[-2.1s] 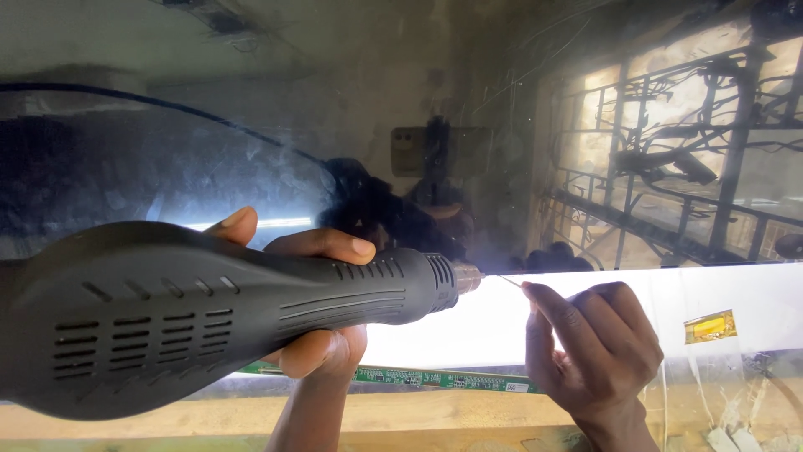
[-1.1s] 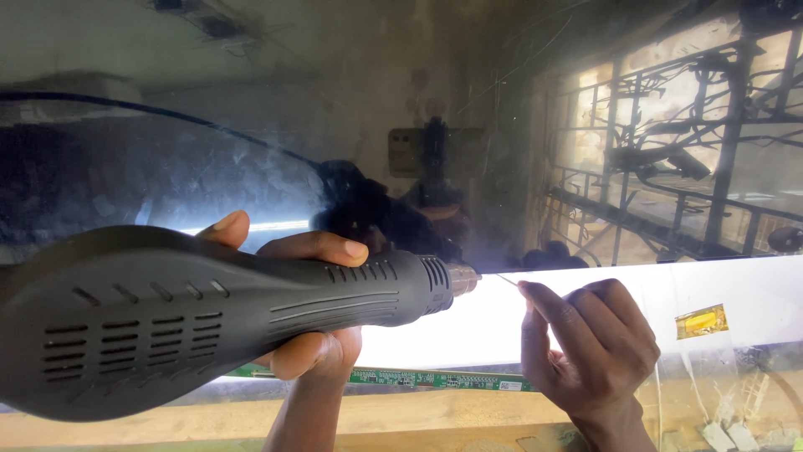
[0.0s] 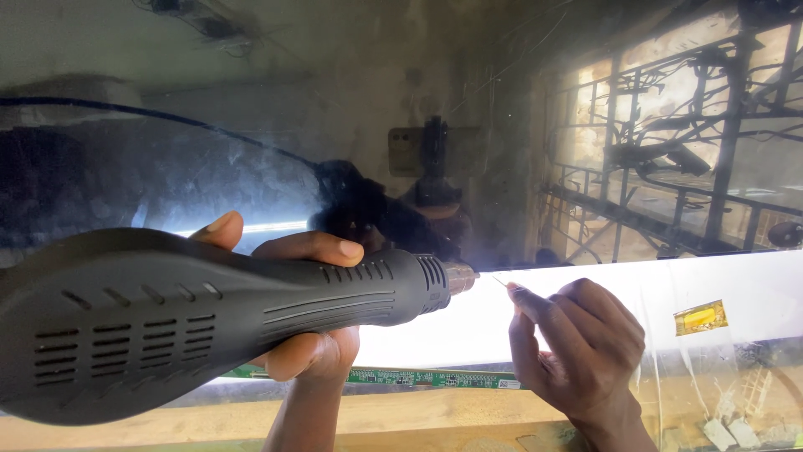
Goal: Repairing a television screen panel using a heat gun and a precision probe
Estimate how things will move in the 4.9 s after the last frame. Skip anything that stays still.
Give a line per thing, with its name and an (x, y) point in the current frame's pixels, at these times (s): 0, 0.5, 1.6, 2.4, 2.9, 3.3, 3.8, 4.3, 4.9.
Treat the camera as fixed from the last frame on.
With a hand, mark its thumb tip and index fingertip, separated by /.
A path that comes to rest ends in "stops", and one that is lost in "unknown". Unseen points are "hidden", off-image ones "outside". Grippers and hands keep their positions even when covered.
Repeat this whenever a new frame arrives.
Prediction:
black heat gun: (223, 313) (229, 312) (229, 312) (235, 315) (246, 315) (249, 314) (259, 308) (264, 308) (285, 301)
thin pointed probe: (504, 284) (503, 283) (503, 282) (507, 281) (525, 281) (528, 281) (528, 280) (544, 280) (544, 280)
left hand: (290, 380)/(241, 226) (296, 379)/(248, 223) (292, 380)/(246, 229) (303, 371)/(247, 229) (311, 369)/(255, 230) (315, 370)/(258, 228) (328, 364)/(267, 223) (344, 339)/(276, 224) (357, 339)/(297, 224)
right hand: (525, 294)/(509, 292) (526, 296)/(508, 290) (535, 293)/(517, 287) (533, 297)/(519, 289) (547, 298)/(535, 289) (551, 293)/(535, 288) (553, 292)/(537, 285) (570, 289)/(551, 284) (563, 298)/(553, 292)

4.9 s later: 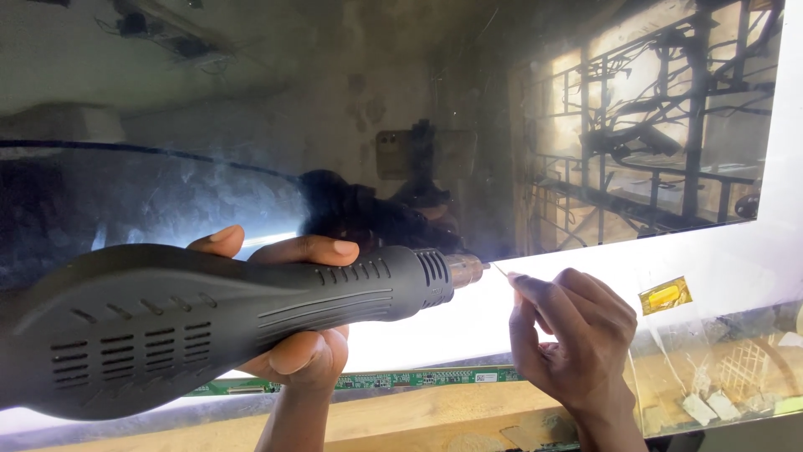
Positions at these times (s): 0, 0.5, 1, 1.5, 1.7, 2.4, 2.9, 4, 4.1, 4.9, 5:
black heat gun: (225, 318) (225, 318) (221, 319) (217, 317) (217, 319) (218, 316) (215, 319) (169, 319) (166, 322) (198, 331) (199, 331)
thin pointed probe: (504, 272) (499, 274) (499, 274) (512, 266) (510, 264) (506, 265) (505, 266) (468, 275) (466, 275) (501, 275) (501, 275)
left hand: (298, 348)/(239, 240) (298, 355)/(240, 235) (291, 366)/(236, 239) (284, 361)/(230, 239) (293, 354)/(234, 239) (290, 364)/(234, 238) (283, 365)/(229, 243) (234, 366)/(187, 249) (233, 367)/(186, 249) (277, 367)/(216, 247) (274, 382)/(216, 246)
right hand: (525, 288)/(512, 283) (517, 290)/(509, 290) (519, 289)/(509, 291) (550, 268)/(527, 266) (549, 264)/(524, 267) (547, 268)/(522, 268) (543, 266)/(519, 268) (502, 278)/(483, 275) (497, 281)/(478, 278) (527, 280)/(511, 277) (526, 281)/(510, 278)

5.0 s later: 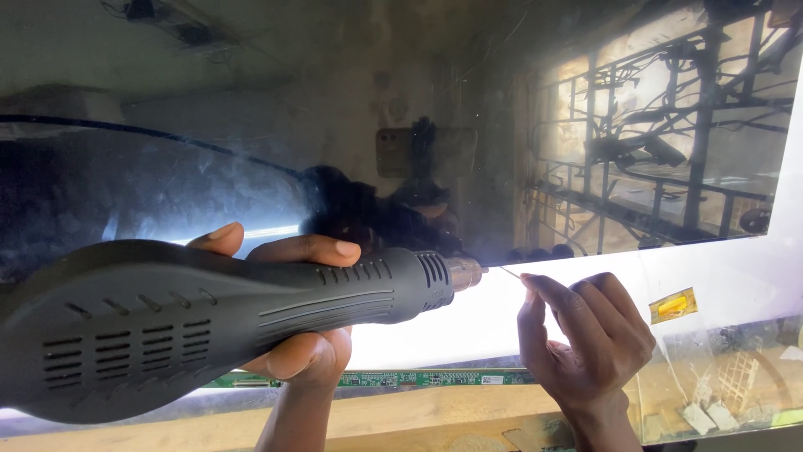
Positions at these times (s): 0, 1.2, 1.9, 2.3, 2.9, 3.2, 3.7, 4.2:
thin pointed probe: (516, 275) (503, 274) (508, 271) (498, 273) (498, 273) (499, 272) (528, 281) (521, 294)
left hand: (298, 371)/(239, 234) (295, 366)/(240, 231) (296, 366)/(239, 229) (302, 353)/(239, 229) (307, 346)/(239, 231) (295, 367)/(237, 227) (289, 363)/(236, 230) (296, 365)/(238, 230)
right hand: (541, 282)/(524, 278) (529, 285)/(513, 278) (526, 283)/(511, 276) (525, 285)/(509, 276) (523, 284)/(508, 275) (525, 284)/(511, 276) (543, 280)/(539, 283) (519, 290)/(525, 297)

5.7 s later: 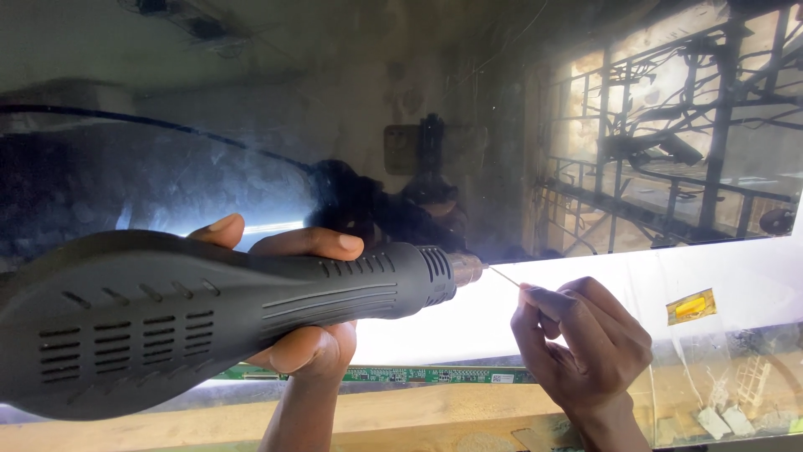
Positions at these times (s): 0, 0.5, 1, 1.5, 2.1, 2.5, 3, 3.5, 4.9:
black heat gun: (225, 310) (222, 308) (217, 307) (220, 305) (211, 306) (208, 307) (196, 312) stops
thin pointed probe: (512, 281) (507, 282) (508, 284) (508, 281) (508, 280) (498, 279) (489, 284) stops
left hand: (310, 339)/(242, 231) (299, 344)/(237, 228) (290, 357)/(233, 231) (296, 358)/(236, 224) (281, 361)/(230, 235) (280, 362)/(223, 235) (267, 351)/(208, 236) (271, 365)/(217, 229) (280, 346)/(210, 228)
right hand: (529, 283)/(525, 298) (523, 287)/(520, 300) (523, 291)/(519, 296) (528, 286)/(520, 288) (522, 289)/(517, 290) (515, 284)/(513, 287) (503, 289)/(501, 294) stops

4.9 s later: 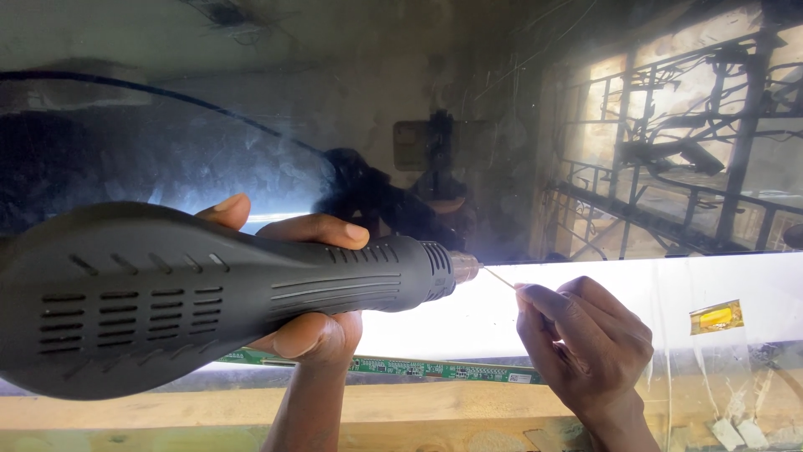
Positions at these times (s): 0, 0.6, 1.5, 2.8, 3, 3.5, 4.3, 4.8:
thin pointed probe: (507, 282) (505, 283) (505, 283) (505, 282) (528, 287) stops
left hand: (312, 329)/(244, 209) (303, 351)/(246, 219) (304, 351)/(251, 219) (298, 352)/(243, 220) (292, 352)/(240, 220) (310, 350)/(255, 212) (311, 350)/(256, 230) (314, 337)/(251, 220)
right hand: (522, 290)/(521, 291) (521, 291)/(520, 292) (521, 289)/(521, 291) (524, 288)/(521, 290) (540, 292)/(535, 299) (548, 291)/(544, 297) (542, 291)/(537, 292) (542, 289)/(538, 292)

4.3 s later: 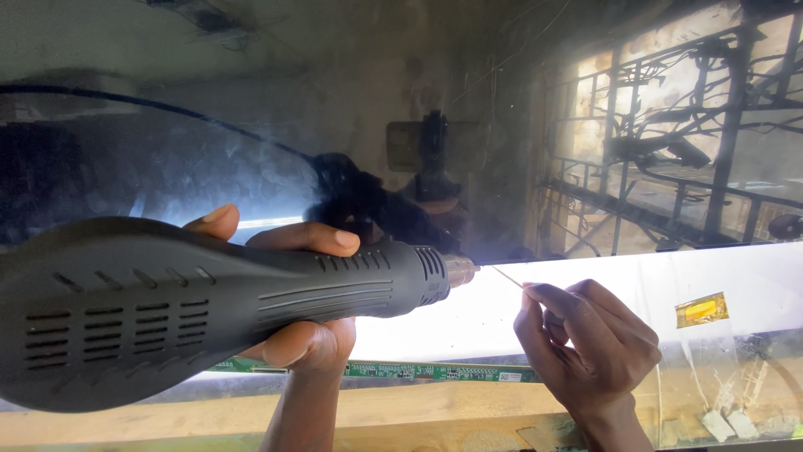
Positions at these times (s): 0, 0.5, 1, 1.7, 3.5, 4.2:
black heat gun: (220, 301) (216, 299) (216, 300) (235, 299) (416, 289) (339, 277)
thin pointed probe: (516, 281) (520, 282) (509, 281) (535, 283) hidden (572, 271)
left hand: (291, 355)/(235, 236) (293, 342)/(229, 226) (283, 360)/(234, 227) (308, 355)/(251, 216) outside (396, 327)/(330, 216)
right hand: (528, 287)/(523, 289) (528, 286)/(523, 289) (530, 287)/(525, 291) (542, 287)/(543, 288) (452, 197)/(451, 192) (581, 283)/(583, 285)

